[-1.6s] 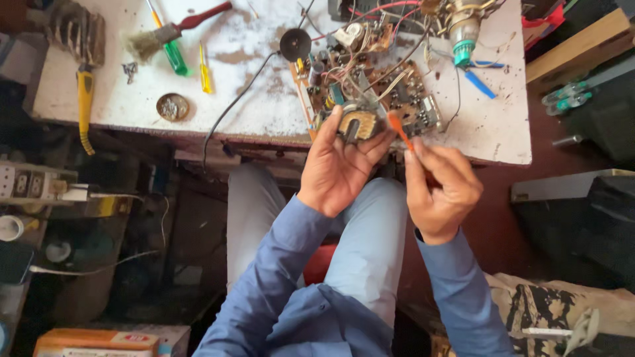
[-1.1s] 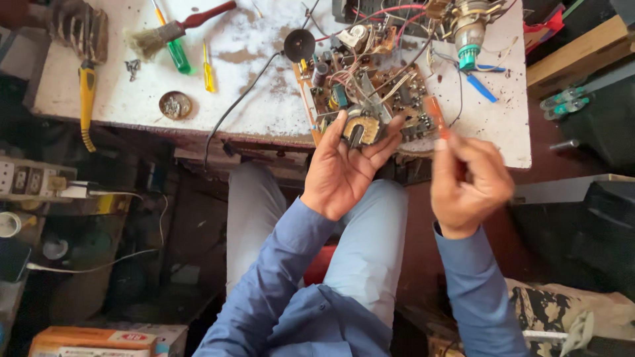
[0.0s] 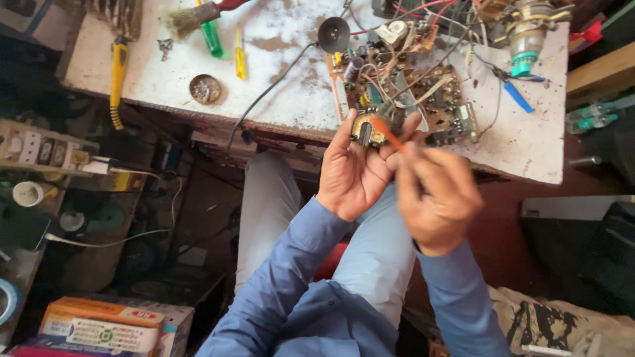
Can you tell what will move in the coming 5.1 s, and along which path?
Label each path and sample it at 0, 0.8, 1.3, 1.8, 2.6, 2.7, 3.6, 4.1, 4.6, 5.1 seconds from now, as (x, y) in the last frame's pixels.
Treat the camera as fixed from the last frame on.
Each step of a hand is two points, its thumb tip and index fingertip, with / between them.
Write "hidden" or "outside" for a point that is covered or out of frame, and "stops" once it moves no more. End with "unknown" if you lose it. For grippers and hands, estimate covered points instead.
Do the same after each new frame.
black flyback transformer with yellow base: (371, 129) (388, 135) (340, 122) (386, 117) (362, 70) (362, 70) (400, 123) (402, 113) (385, 72) (390, 70)
orange toothbrush: (397, 145) (475, 136) (495, 116) (484, 112) (484, 112) (484, 112) (484, 112) (484, 112) hidden hidden
orange hacksaw blade: hidden hidden hidden hidden hidden hidden (364, 217) (507, 177) (464, 78) (477, 101)
left hand: (348, 114)/(398, 113) (366, 112)/(398, 109) (325, 98)/(362, 99) (369, 87)/(388, 110) (375, 107)/(368, 64) (378, 108)/(368, 61) (418, 130)/(412, 96) (431, 133)/(399, 58) (405, 94)/(394, 60) (404, 90)/(403, 72)
right hand: (405, 165)/(412, 157) (483, 145)/(489, 146) (509, 133)/(516, 121) (371, 137)/(391, 106) (339, 177)/(341, 175) (326, 171)/(327, 169) (360, 235)/(360, 235) (463, 173)/(469, 165) (430, 76)/(439, 66) (435, 82)/(434, 76)

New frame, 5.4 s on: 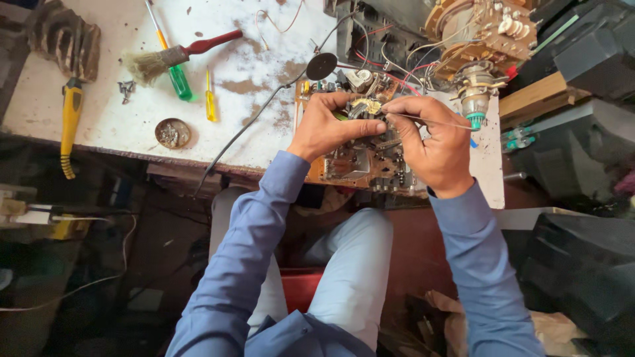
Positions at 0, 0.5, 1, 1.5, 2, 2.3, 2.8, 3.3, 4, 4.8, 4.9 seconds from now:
black flyback transformer with yellow base: (364, 108) (366, 110) (365, 109) (365, 110) (370, 121) (369, 114) (358, 110) (357, 109) (354, 112) stops
orange hacksaw blade: (432, 121) (441, 100) (432, 96) (453, 135) (469, 157) (437, 119) hidden hidden (389, 87) (384, 82) (381, 83)
left hand: (379, 128)/(377, 108) (381, 132)/(376, 105) (381, 128)/(377, 108) (382, 129)/(376, 102) (389, 141)/(378, 109) (382, 135)/(376, 108) (378, 131)/(376, 108) stops
right hand: (393, 111)/(397, 104) (400, 98)/(400, 94) (390, 105)/(395, 98) (419, 124)/(422, 114) (447, 147)/(440, 132) (399, 107)/(397, 96) (367, 101)/(367, 96) (370, 92)/(371, 84) (364, 101)/(364, 93) stops

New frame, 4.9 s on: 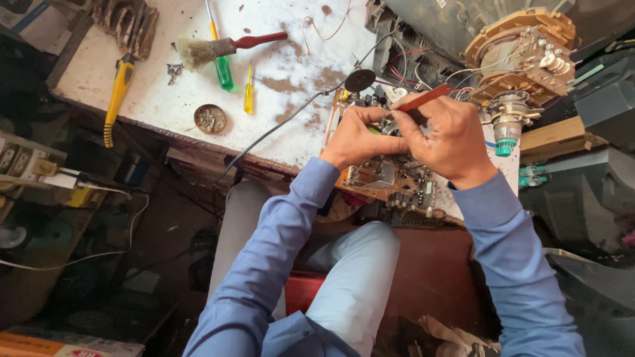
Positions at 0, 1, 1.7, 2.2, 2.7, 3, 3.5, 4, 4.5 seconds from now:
black flyback transformer with yellow base: (384, 126) (388, 125) (393, 127) (393, 131) (393, 134) stops
orange hacksaw blade: (419, 100) (458, 128) (421, 136) (416, 137) (412, 127) (410, 126) (437, 122) (435, 118) (427, 122)
left hand: (406, 143)/(404, 128) (400, 145)/(400, 117) (403, 148)/(403, 121) (404, 150)/(407, 120) (405, 155)/(404, 128) (405, 155)/(404, 126) (405, 157)/(403, 129) (404, 160)/(398, 138) (406, 160)/(394, 140)
right hand: (400, 115)/(403, 106) (463, 183)/(451, 81) (409, 158)/(408, 111) (421, 162)/(406, 119) (424, 137)/(417, 119) (425, 125)/(417, 117) (414, 115)/(416, 114) (411, 113)/(422, 118) (410, 117)/(415, 119)

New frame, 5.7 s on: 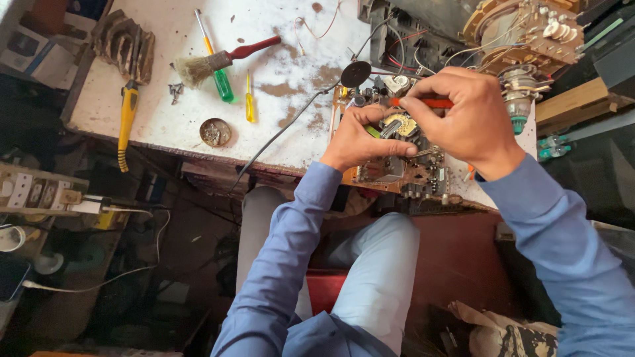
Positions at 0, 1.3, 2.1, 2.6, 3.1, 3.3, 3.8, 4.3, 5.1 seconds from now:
orange hacksaw blade: (432, 103) (404, 119) (415, 102) (424, 90) (400, 123) (396, 120) (475, 148) (488, 115) (431, 127)
left hand: (410, 153)/(402, 131) (411, 145)/(408, 122) (407, 142)/(406, 113) (413, 147)/(406, 123) (407, 138)/(400, 125) (410, 138)/(401, 125) (413, 152)/(407, 122) (412, 145)/(406, 120) (414, 146)/(409, 120)
right hand: (409, 102)/(413, 93) (413, 121)/(412, 112) (409, 124)/(410, 128) (427, 100)/(428, 99) (411, 128)/(411, 131) (405, 120)/(402, 117) (469, 105)/(455, 86) (446, 113)/(435, 92) (424, 117)/(405, 104)

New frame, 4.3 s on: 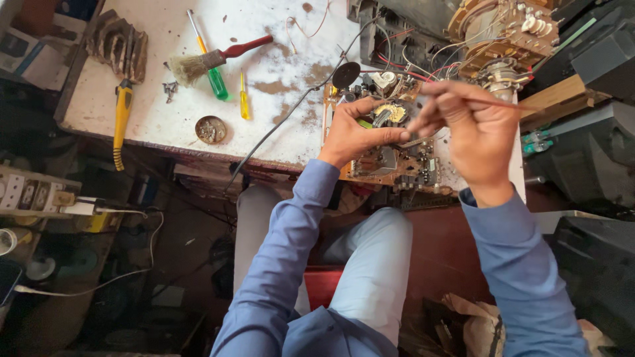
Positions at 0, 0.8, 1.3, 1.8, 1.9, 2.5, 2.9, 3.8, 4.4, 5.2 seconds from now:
orange hacksaw blade: (476, 100) (423, 115) (425, 109) (436, 73) (430, 57) (399, 46) (402, 44) (373, 37) (453, 61) (421, 71)
left hand: (404, 135)/(398, 112) (406, 136)/(400, 112) (405, 133)/(396, 109) (406, 137)/(398, 113) (405, 139)/(397, 116) (405, 145)/(393, 126) (405, 146)/(386, 131) (406, 151)/(391, 133) (406, 137)/(397, 118) (407, 138)/(397, 119)
right hand: (436, 100)/(425, 81) (415, 106)/(397, 94) (412, 101)/(400, 92) (409, 82)/(406, 82) (407, 79)/(403, 77) (390, 75)/(387, 78) (388, 76)/(385, 82) (375, 79)/(376, 91) (417, 81)/(415, 81) (399, 90)/(402, 85)

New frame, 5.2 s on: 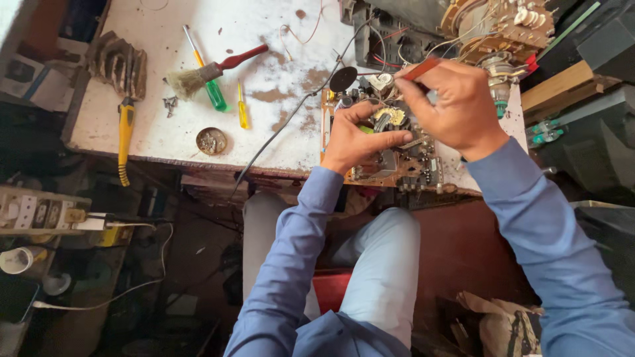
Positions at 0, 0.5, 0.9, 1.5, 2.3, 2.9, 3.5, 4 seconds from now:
black flyback transformer with yellow base: (388, 119) (389, 121) (389, 120) (387, 119) (381, 131) (381, 127) stops
orange hacksaw blade: (417, 70) (420, 78) (419, 83) (412, 95) (481, 101) (451, 95) (432, 105) (430, 103)
left hand: (407, 137)/(397, 119) (407, 137)/(397, 120) (406, 137)/(397, 121) (406, 136)/(397, 120) (400, 156)/(391, 118) (393, 151)/(391, 120) (389, 140)/(389, 118) (391, 140)/(391, 116)
right hand: (396, 90)/(398, 85) (397, 97)/(397, 87) (404, 89)/(404, 84) (398, 99)/(401, 93) (435, 109)/(433, 108) (427, 97)/(426, 95) (404, 118)/(405, 111) (406, 108)/(406, 102)

